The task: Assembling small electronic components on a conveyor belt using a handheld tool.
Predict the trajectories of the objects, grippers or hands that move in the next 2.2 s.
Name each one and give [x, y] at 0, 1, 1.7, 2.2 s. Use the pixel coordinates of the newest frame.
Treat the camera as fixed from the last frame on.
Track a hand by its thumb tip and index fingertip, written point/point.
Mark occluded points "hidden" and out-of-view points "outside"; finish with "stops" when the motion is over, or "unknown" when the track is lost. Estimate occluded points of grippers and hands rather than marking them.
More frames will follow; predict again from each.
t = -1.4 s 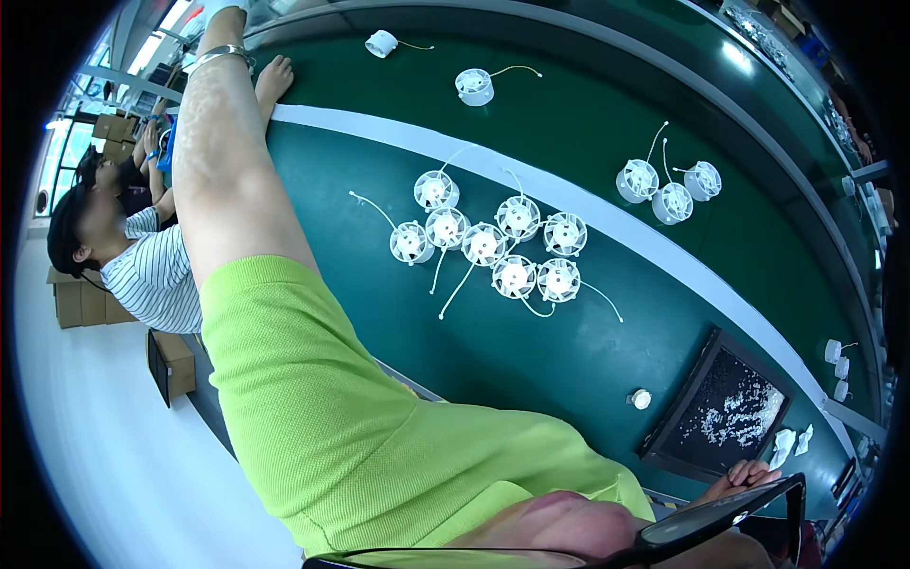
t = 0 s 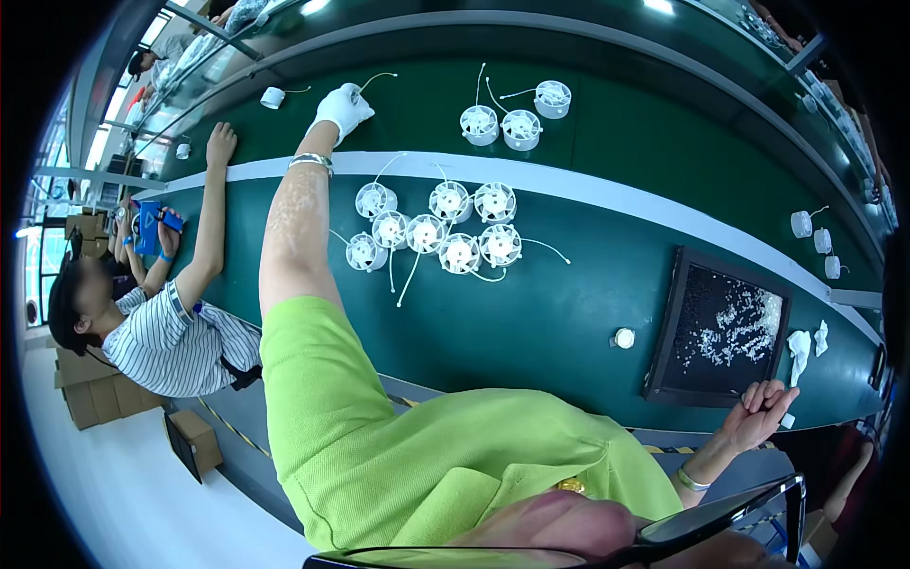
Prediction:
white round plastic housing with wire: [354, 104] [577, 250] stops
white round plastic housing with wire: [520, 129] [520, 129] [483, 123] [477, 310]
white round plastic housing with wire: [553, 98] [553, 98] [536, 101] [646, 339]
left hand: [372, 111]/[359, 91] [482, 146]/[472, 83] [488, 144]/[479, 111] [478, 347]/[484, 296]
right hand: [798, 396]/[774, 406] [614, 138]/[622, 115] [559, 121]/[558, 83] [645, 310]/[654, 266]

